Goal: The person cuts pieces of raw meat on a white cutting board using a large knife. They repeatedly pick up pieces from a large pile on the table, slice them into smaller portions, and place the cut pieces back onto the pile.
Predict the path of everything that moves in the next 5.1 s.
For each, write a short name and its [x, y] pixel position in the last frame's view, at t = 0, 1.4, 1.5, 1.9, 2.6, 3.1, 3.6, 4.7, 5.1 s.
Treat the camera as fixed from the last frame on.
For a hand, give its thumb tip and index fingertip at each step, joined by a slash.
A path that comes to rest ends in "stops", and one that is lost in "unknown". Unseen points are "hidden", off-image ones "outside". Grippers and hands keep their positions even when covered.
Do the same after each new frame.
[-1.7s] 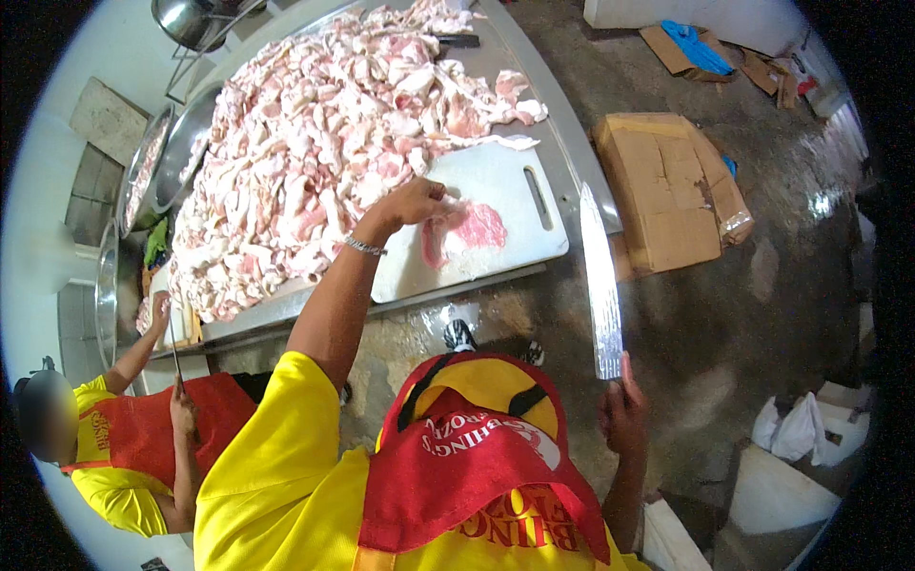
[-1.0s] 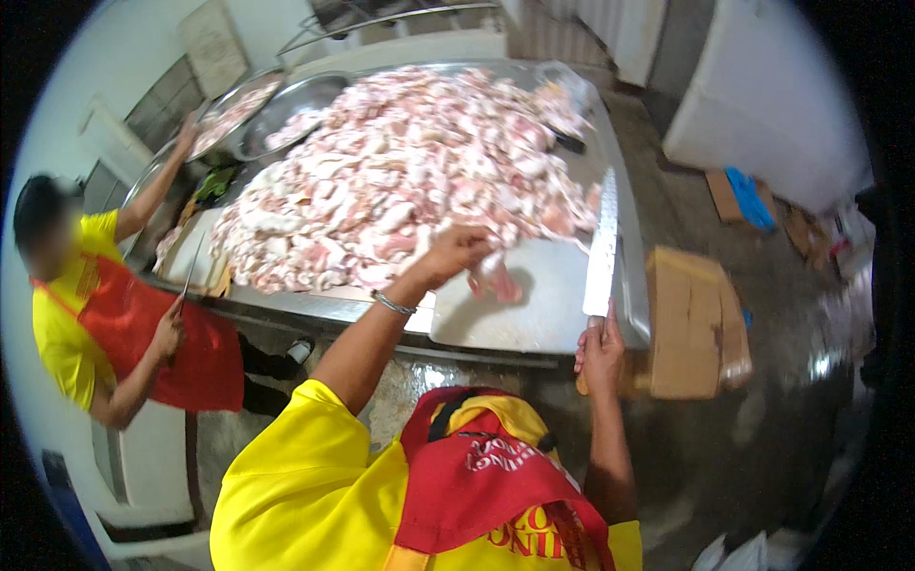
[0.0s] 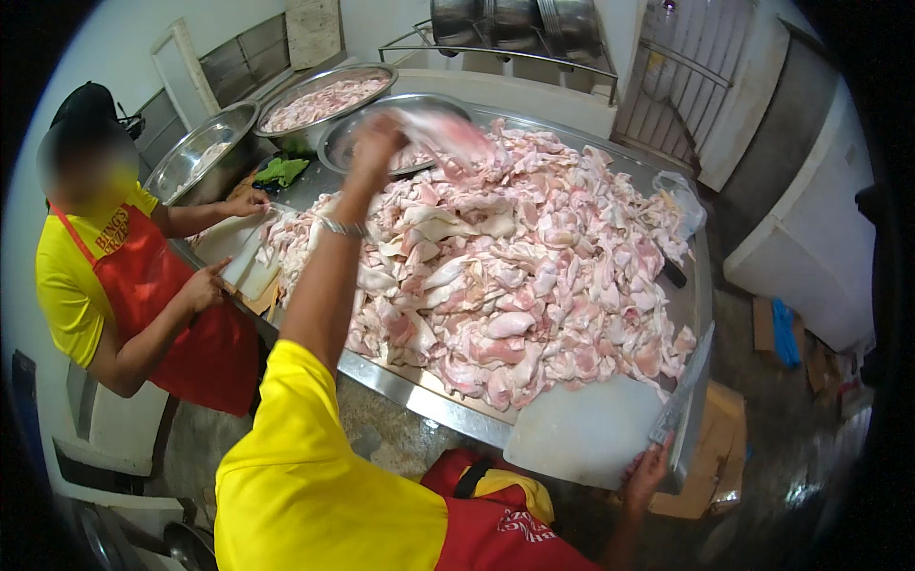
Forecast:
large kitchen knife: [682, 393] [689, 397] [690, 397] [690, 398] [689, 400] [687, 397] [678, 412] [665, 517] [656, 503]
long pink meat strip with fat: hidden [443, 234] [446, 237] [453, 217] [505, 265] [497, 275] [602, 356] [607, 418] [614, 438]
left hand: [393, 120]/[402, 127] [453, 229]/[450, 216] [452, 230]/[455, 218] [454, 217]/[458, 195] [485, 261]/[485, 247] [505, 255]/[498, 255] [607, 355]/[611, 332] [633, 395]/[621, 394] [589, 472]/[596, 457]
right hand: [654, 448]/[669, 433] [659, 450]/[659, 445] [658, 450]/[660, 443] [658, 450]/[660, 443] [660, 448]/[658, 446] [655, 447]/[658, 440] [648, 453]/[653, 441] [614, 567]/[616, 557] [609, 553]/[610, 545]

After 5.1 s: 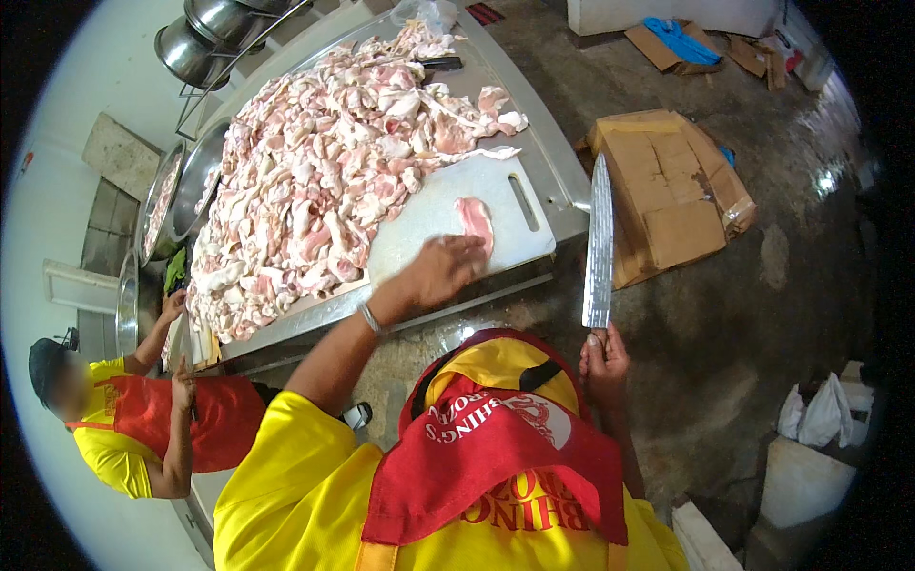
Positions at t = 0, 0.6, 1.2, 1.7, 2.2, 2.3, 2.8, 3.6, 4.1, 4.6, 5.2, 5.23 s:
large kitchen knife: [599, 253] [583, 243] [588, 244] [580, 252] [562, 235] [564, 240] [586, 246] [559, 260] [506, 268] [498, 288] [492, 268] [491, 269]
long pink meat strip with fat: [475, 226] [475, 245] [466, 225] [473, 222] [466, 212] [464, 209] [467, 220] [459, 217] [458, 225] [457, 222] stops
left hand: [475, 271]/[483, 254] [469, 232]/[466, 214] [453, 210]/[456, 193] [485, 219]/[449, 192] [490, 213]/[459, 181] [497, 220]/[470, 189] [464, 192]/[455, 190] [462, 293]/[464, 271] [448, 205]/[434, 179] unknown
right hand: [592, 337]/[589, 328] [584, 338]/[583, 325] [588, 339]/[586, 331] [579, 350]/[577, 339] [572, 333]/[571, 317] [575, 334]/[573, 319] [589, 342]/[586, 327] [570, 352]/[579, 321] [533, 351]/[538, 317] [528, 374]/[533, 342] [514, 343]/[520, 309] [513, 341]/[519, 308]

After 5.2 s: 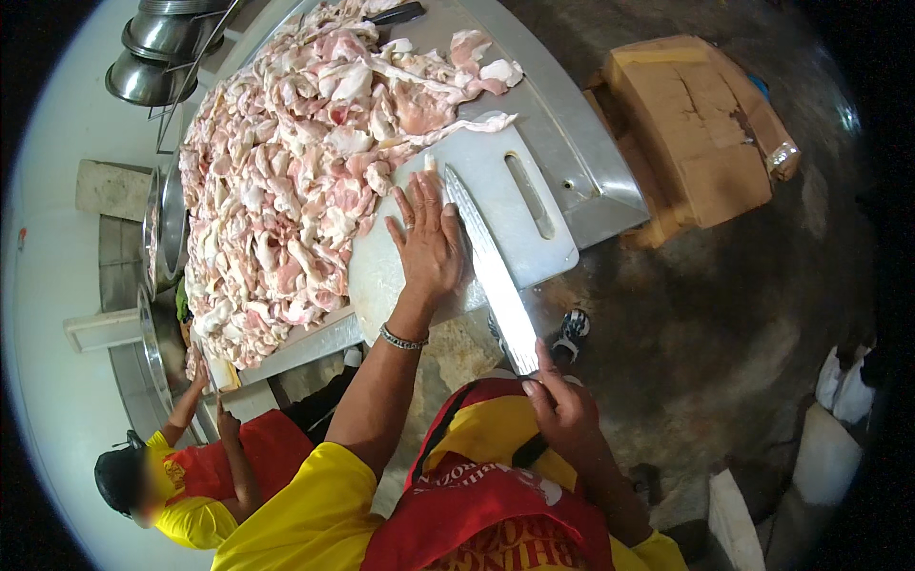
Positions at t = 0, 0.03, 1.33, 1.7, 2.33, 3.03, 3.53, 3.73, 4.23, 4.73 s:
large kitchen knife: [496, 281] [495, 282] [498, 258] [476, 227] [481, 243] [495, 281] [492, 283] [484, 269] [498, 298] [512, 330]
right hand: [528, 377]/[535, 333] [527, 373]/[534, 331] [545, 353]/[542, 320] [522, 313]/[523, 270] [527, 336]/[525, 293] [531, 351]/[530, 307] [531, 357]/[530, 321] [515, 332]/[514, 316] [542, 379]/[545, 347] [560, 421]/[560, 388]

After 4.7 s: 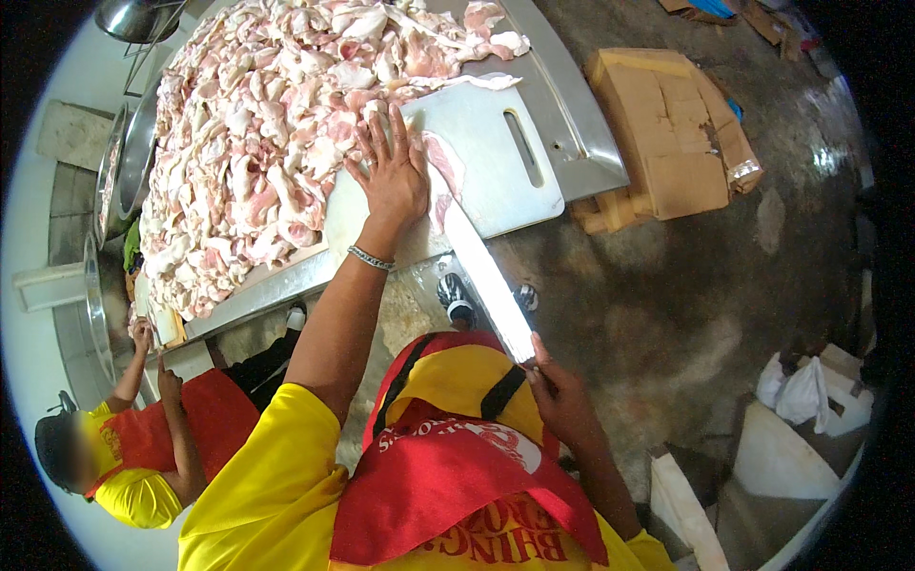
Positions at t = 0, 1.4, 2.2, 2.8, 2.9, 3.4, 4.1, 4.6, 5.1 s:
large kitchen knife: [486, 283] [479, 225] [482, 269] [476, 216] [470, 205] [461, 191] [492, 184] [471, 201] [483, 233]
long pink meat strip with fat: [442, 174] [412, 181] [436, 172] [426, 183] [427, 185] [426, 187] [435, 170] [430, 179] [434, 168]
left hand: [419, 146]/[395, 111] [409, 232]/[409, 221] [403, 152]/[397, 156] [413, 139]/[413, 144] [416, 141]/[415, 143] [411, 141]/[407, 146] [394, 142]/[399, 130] [405, 140]/[406, 140] [401, 139]/[404, 133]
right hand: [532, 374]/[531, 343] [523, 335]/[531, 296] [523, 378]/[532, 339] [523, 318]/[529, 278] [518, 304]/[525, 266] [504, 282]/[499, 266] [539, 291]/[542, 252] [523, 295]/[526, 266] [538, 331]/[542, 301]

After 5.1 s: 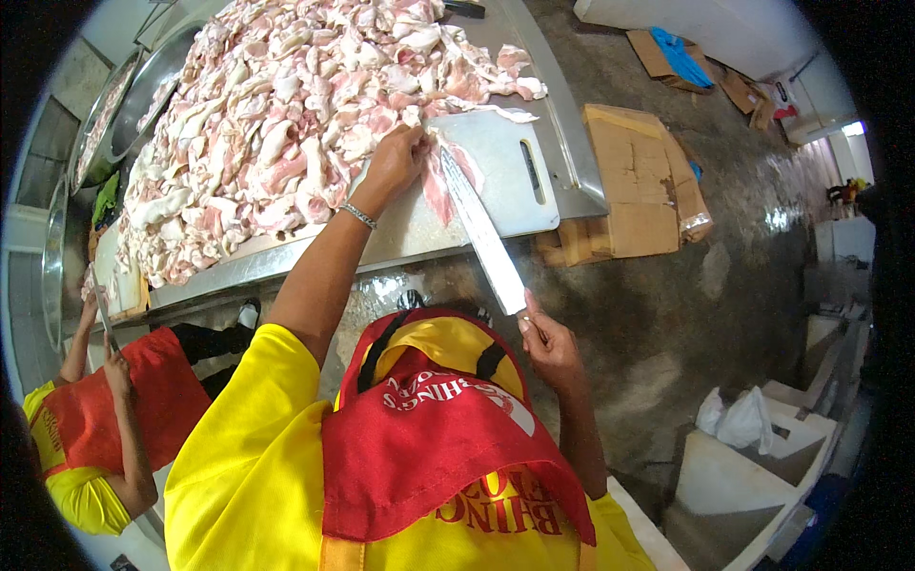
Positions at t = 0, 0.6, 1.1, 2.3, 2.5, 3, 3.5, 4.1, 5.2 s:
large kitchen knife: [485, 238] [541, 240] [561, 233] [597, 244] [601, 245] [568, 192] [475, 101] [499, 102] [507, 109]
long pink meat strip with fat: [448, 177] [447, 173] [454, 186] [431, 195] [433, 182] [417, 127] [348, 177] [87, 83] hidden
left hand: [423, 147]/[425, 142] [446, 247]/[452, 205] [469, 175]/[481, 155] [432, 183]/[438, 178] [434, 160]/[441, 150] [422, 97]/[414, 94] [354, 152]/[353, 142] [78, 123]/[78, 126] [239, 135]/[235, 123]
right hand: [525, 325]/[527, 303] [559, 346]/[567, 317] [566, 342]/[578, 313] [593, 345]/[605, 316] [595, 345]/[605, 318] [583, 288]/[588, 258] [497, 180]/[505, 154] [514, 175]/[529, 159] [516, 172]/[515, 168]

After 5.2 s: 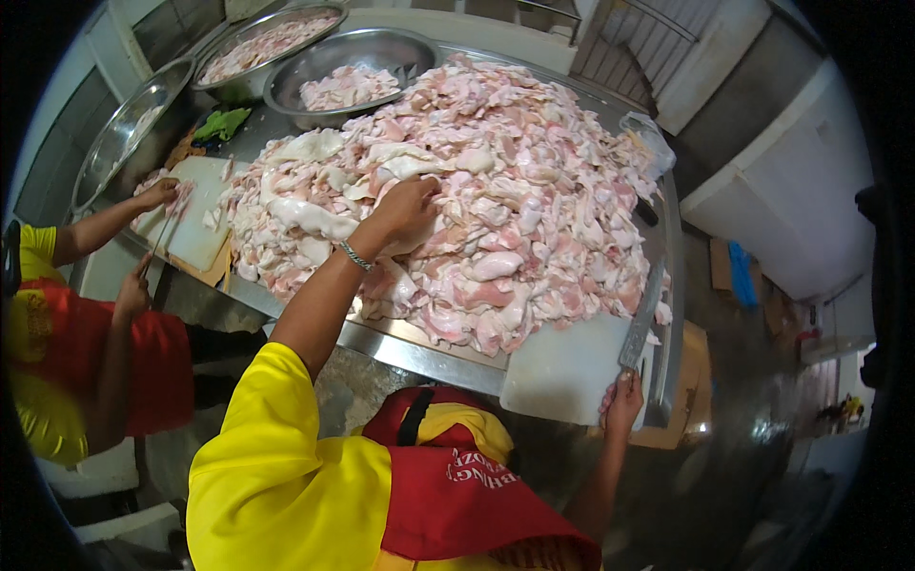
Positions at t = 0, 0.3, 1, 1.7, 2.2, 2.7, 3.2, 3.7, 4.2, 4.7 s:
large kitchen knife: [642, 323] [637, 319] [633, 314] [647, 315] [644, 433] [638, 421] [634, 413] [644, 335] stops
rounded pink meat piece: hidden [415, 177] [478, 105] [530, 230] [592, 373] stops
small pink meat scrap: hidden hidden hidden hidden [612, 361] [610, 359] [588, 338] [510, 330] [483, 331] [516, 330]
left hand: [435, 207]/[435, 190] [422, 181]/[421, 173] [469, 100]/[472, 94] [535, 217]/[533, 214] [566, 404]/[581, 383] [593, 357]/[594, 346] [579, 329]/[584, 323] [495, 308]/[505, 310] [472, 312]/[478, 312] [507, 313]/[511, 317]
right hand: [625, 375]/[622, 368] [622, 373]/[620, 364] [617, 370]/[615, 361] [612, 376]/[623, 364] [593, 481]/[600, 473] [591, 486]/[593, 477] [595, 480]/[600, 470] [621, 400]/[616, 395] [618, 394]/[614, 389] [616, 393]/[618, 385]

